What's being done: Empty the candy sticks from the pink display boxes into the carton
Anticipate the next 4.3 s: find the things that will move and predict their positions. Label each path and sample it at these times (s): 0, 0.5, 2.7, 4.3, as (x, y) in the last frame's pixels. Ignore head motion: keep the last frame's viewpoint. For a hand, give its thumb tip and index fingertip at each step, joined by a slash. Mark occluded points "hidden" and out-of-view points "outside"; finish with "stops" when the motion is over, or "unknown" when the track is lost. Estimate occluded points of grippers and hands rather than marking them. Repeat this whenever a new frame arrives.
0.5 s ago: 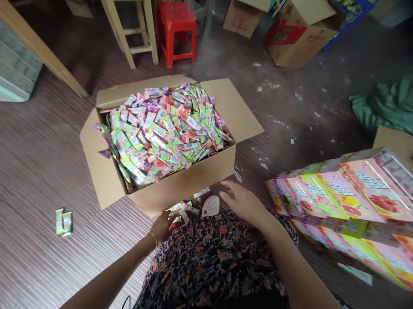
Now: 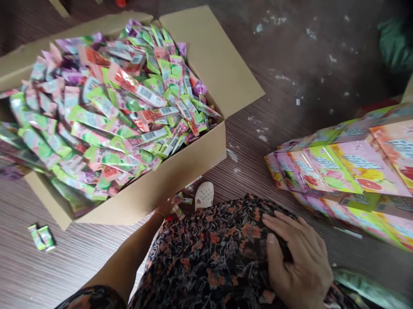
bunch of green and pink candy sticks: (174, 215) (183, 206) (221, 185) hidden
right hand: (273, 236)/(266, 225) (272, 233)/(264, 223) (271, 226)/(262, 218) (135, 278)/(138, 256)

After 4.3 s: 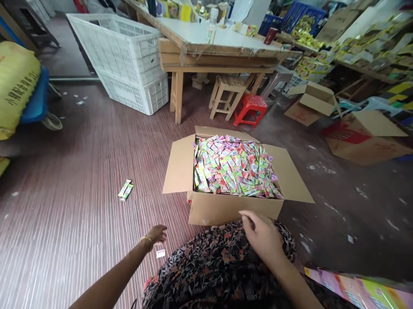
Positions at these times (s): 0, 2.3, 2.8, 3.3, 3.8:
large open cardboard carton of candy sticks: (236, 174) (236, 174) (235, 176) (228, 179) (226, 173)
left hand: (166, 229)/(168, 232) (178, 195)/(177, 195) (202, 172)/(195, 160) (222, 166)/(223, 159) (240, 190)/(246, 175)

